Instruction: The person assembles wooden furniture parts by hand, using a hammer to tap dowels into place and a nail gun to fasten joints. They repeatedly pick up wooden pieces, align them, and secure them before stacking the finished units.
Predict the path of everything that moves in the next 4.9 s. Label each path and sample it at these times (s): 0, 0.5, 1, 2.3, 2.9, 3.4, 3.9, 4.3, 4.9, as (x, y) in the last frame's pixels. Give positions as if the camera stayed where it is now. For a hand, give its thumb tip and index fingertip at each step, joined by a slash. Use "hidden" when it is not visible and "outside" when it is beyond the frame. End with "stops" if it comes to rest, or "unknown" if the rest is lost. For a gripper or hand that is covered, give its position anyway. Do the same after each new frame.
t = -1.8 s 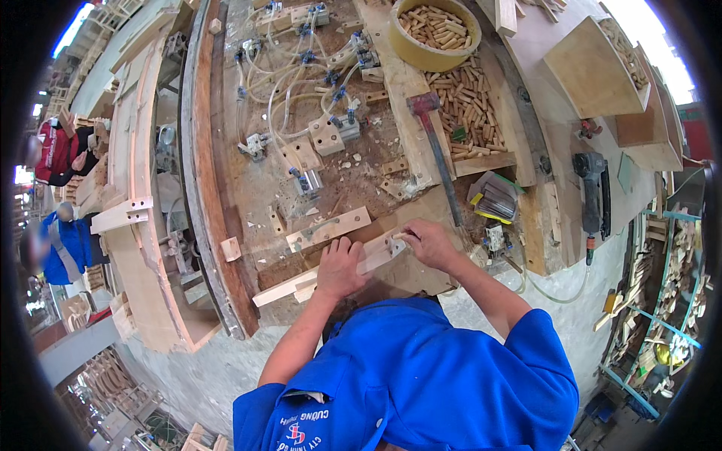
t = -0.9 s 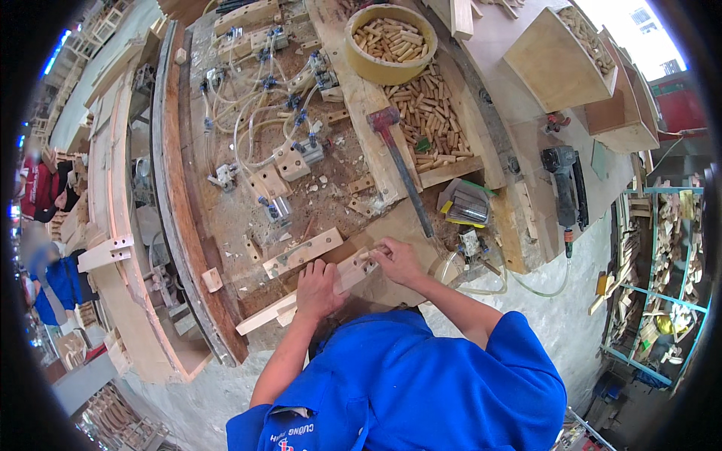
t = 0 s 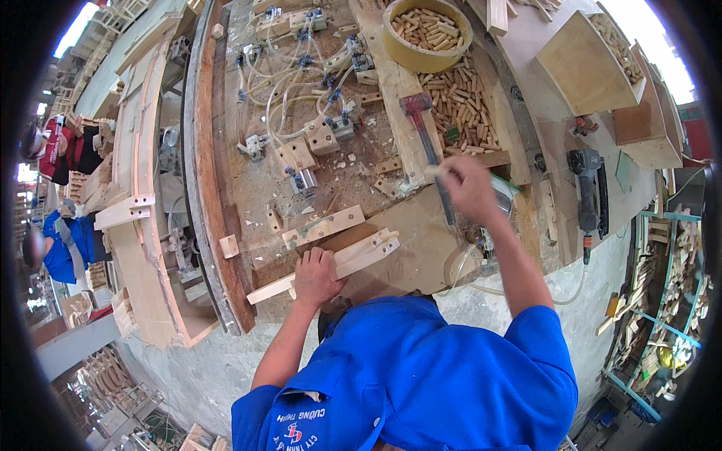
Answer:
red-headed hammer with dark handle: (430, 149) (430, 149) (430, 149) (437, 293) (403, 290) (398, 286) (405, 287) (406, 298) (391, 291)
long mitred wooden rail: (316, 268) (314, 267) (312, 265) (309, 262) (309, 256) (309, 255) (311, 255) (314, 254) (308, 256)
small wooden dowel: (432, 171) (382, 238) (384, 235) hidden hidden hidden hidden hidden hidden
right hand: (445, 174)/(445, 169) (390, 237)/(389, 234) (387, 237)/(388, 235) (441, 288)/(429, 286) (423, 265)/(409, 266) (417, 261)/(405, 261) (408, 264)/(400, 275) (418, 281)/(409, 280) (397, 266)/(392, 274)

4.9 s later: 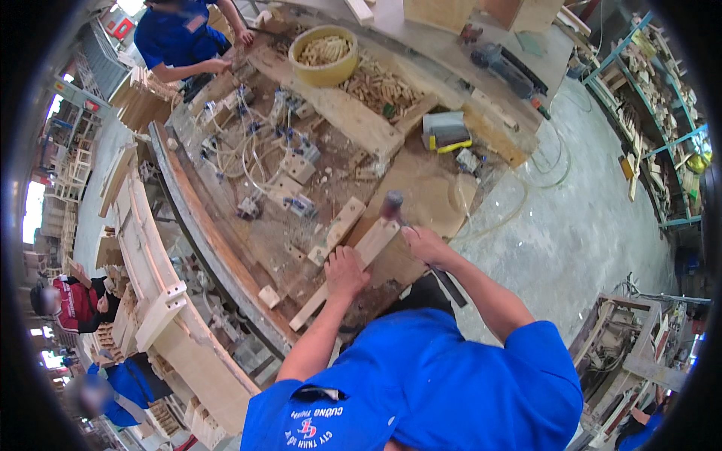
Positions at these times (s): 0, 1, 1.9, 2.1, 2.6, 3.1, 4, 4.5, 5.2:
red-headed hammer with dark handle: (419, 242) (421, 245) (439, 193) (439, 196) (430, 170) stops
long mitred wooden rail: (341, 269) (342, 269) (340, 259) (345, 231) (356, 184) (353, 181) (365, 170) (361, 179) (360, 189)
short mitred wooden rail: (368, 251) (370, 251) (370, 244) (373, 215) (337, 182) (284, 212) (277, 216) (278, 212) (281, 219)
left hand: (373, 265)/(353, 252) (374, 264)/(354, 249) (370, 262)/(348, 245) (376, 248)/(350, 222) (356, 184)/(332, 167) (251, 206)/(274, 186) (288, 214)/(280, 203) (295, 224)/(268, 217) (316, 243)/(270, 218)
right hand: (410, 221)/(412, 233) (422, 220)/(420, 237) (428, 187)/(437, 188) (418, 198)/(418, 176) (360, 209)/(342, 172) (361, 199)/(339, 171) (360, 189)/(339, 180) (361, 202)/(340, 187) (366, 215)/(350, 195)

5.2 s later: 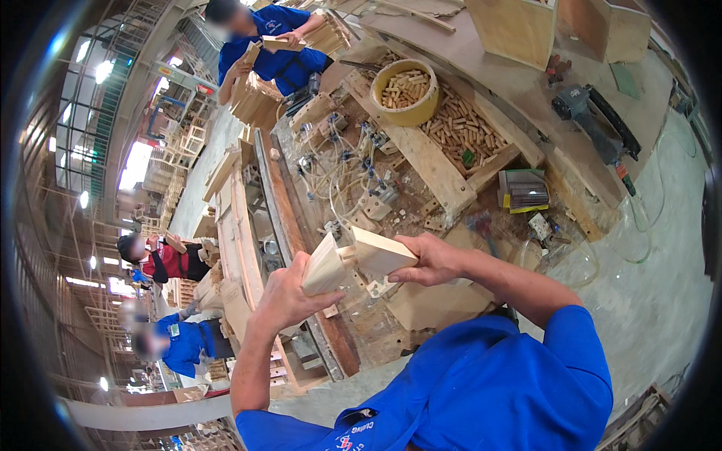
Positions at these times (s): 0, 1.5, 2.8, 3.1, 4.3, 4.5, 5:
red-headed hammer with dark handle: (491, 242) (430, 152) (390, 138) (385, 127) (463, 208) (481, 175) hidden
long mitred wooden rail: (395, 257) (413, 285) (417, 283) (415, 278) (432, 272) (429, 280) (429, 283)
short mitred wooden rail: (319, 272) (362, 271) (369, 265) (365, 258) (343, 268) (352, 262) (369, 252)
left hand: (341, 297)/(313, 268) (372, 297)/(342, 264) (379, 292)/(346, 260) (375, 286)/(343, 256) (340, 307)/(316, 272) (340, 306)/(316, 274) (354, 298)/(325, 263)
right hand: (392, 282)/(387, 259) (427, 199)/(441, 173) (429, 160)/(357, 97) (411, 152)/(374, 105) (437, 230)/(440, 199) (467, 184)/(466, 169) unknown

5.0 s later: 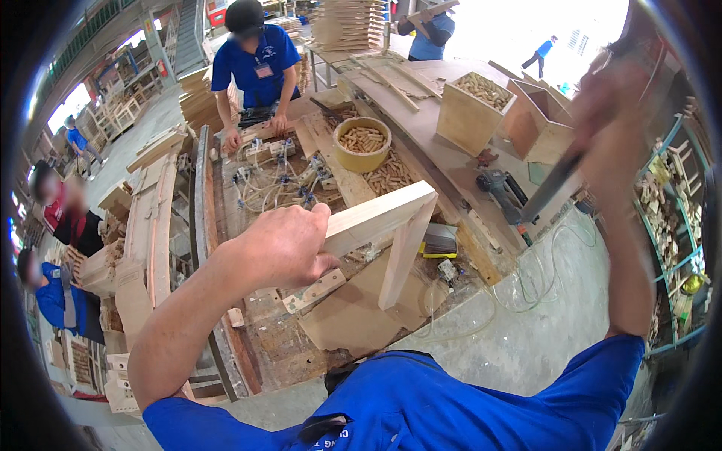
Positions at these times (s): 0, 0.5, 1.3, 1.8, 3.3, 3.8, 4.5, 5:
red-headed hammer with dark handle: (587, 141) (682, 101) (529, 217) (495, 216) (401, 290) stops
long mitred wooden rail: (403, 257) (417, 265) (407, 284) (407, 268) (313, 301) (307, 283) (310, 284) (303, 288)
short mitred wooden rail: (357, 225) (371, 231) (364, 257) (363, 244) (335, 213) (347, 213) stops
left hand: (330, 266)/(308, 231) (343, 270)/(327, 231) (320, 297)/(316, 253) (324, 289)/(318, 241) (296, 286)/(287, 265) (285, 306)/(281, 282) (267, 316)/(262, 296) (272, 320)/(269, 301)

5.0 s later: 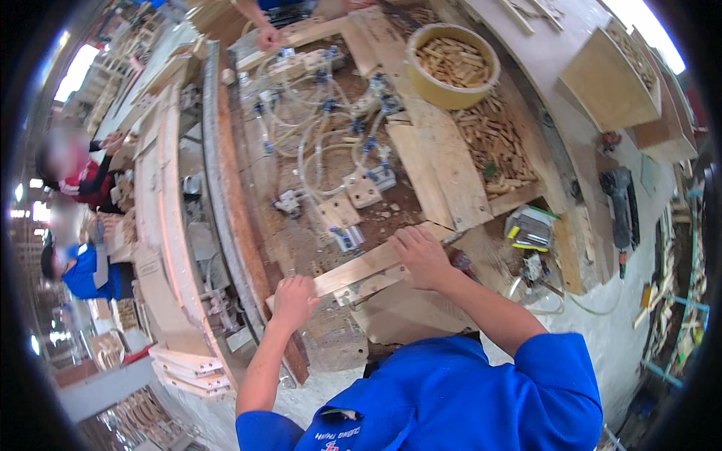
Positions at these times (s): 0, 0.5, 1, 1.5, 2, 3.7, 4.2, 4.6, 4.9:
left hand: (316, 303)/(311, 280) (306, 212)/(298, 202) (329, 281)/(324, 273) (404, 304)/(401, 294) (408, 320)/(402, 311) (403, 318)/(398, 308) (297, 236)/(289, 229) (292, 205)/(288, 201) (286, 197)/(285, 197)
right hand: (406, 270)/(393, 239) (409, 267)/(399, 235) (472, 282)/(481, 264) (540, 259)/(544, 262) (534, 269)/(537, 270) (546, 273)/(541, 277) (549, 275)/(545, 280) (552, 283)/(567, 276) (421, 279)/(411, 243)

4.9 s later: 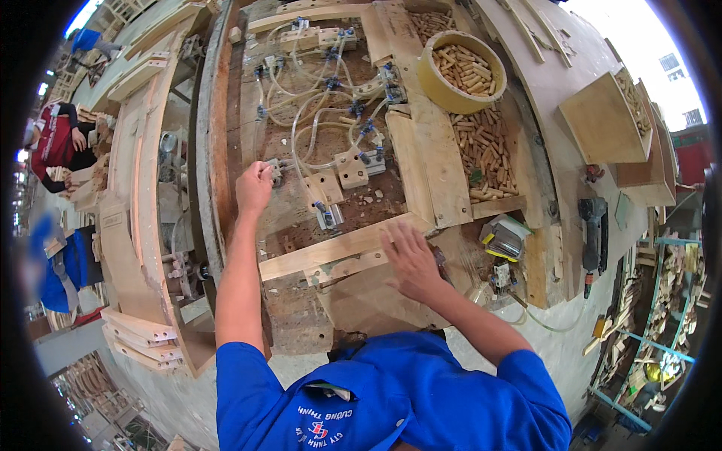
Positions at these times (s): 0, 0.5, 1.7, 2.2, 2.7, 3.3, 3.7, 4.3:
grey pneumatic nail gun: (594, 233) (594, 233) (594, 233) (594, 225) (591, 222) (598, 238) (502, 265) (456, 234)
left hand: (269, 167)/(267, 167) (271, 174)/(267, 174) (378, 293)/(375, 287) (373, 299)/(369, 291) (378, 299)/(375, 291) (381, 293)/(379, 285) (458, 278)/(458, 269) (445, 250)/(445, 230)
right hand: (394, 270)/(390, 232) (389, 257)/(377, 223) (476, 300)/(483, 298) (582, 226)/(598, 216) (583, 222)/(602, 208) (601, 221)/(600, 220) (531, 247)/(510, 243) (469, 214)/(448, 222)

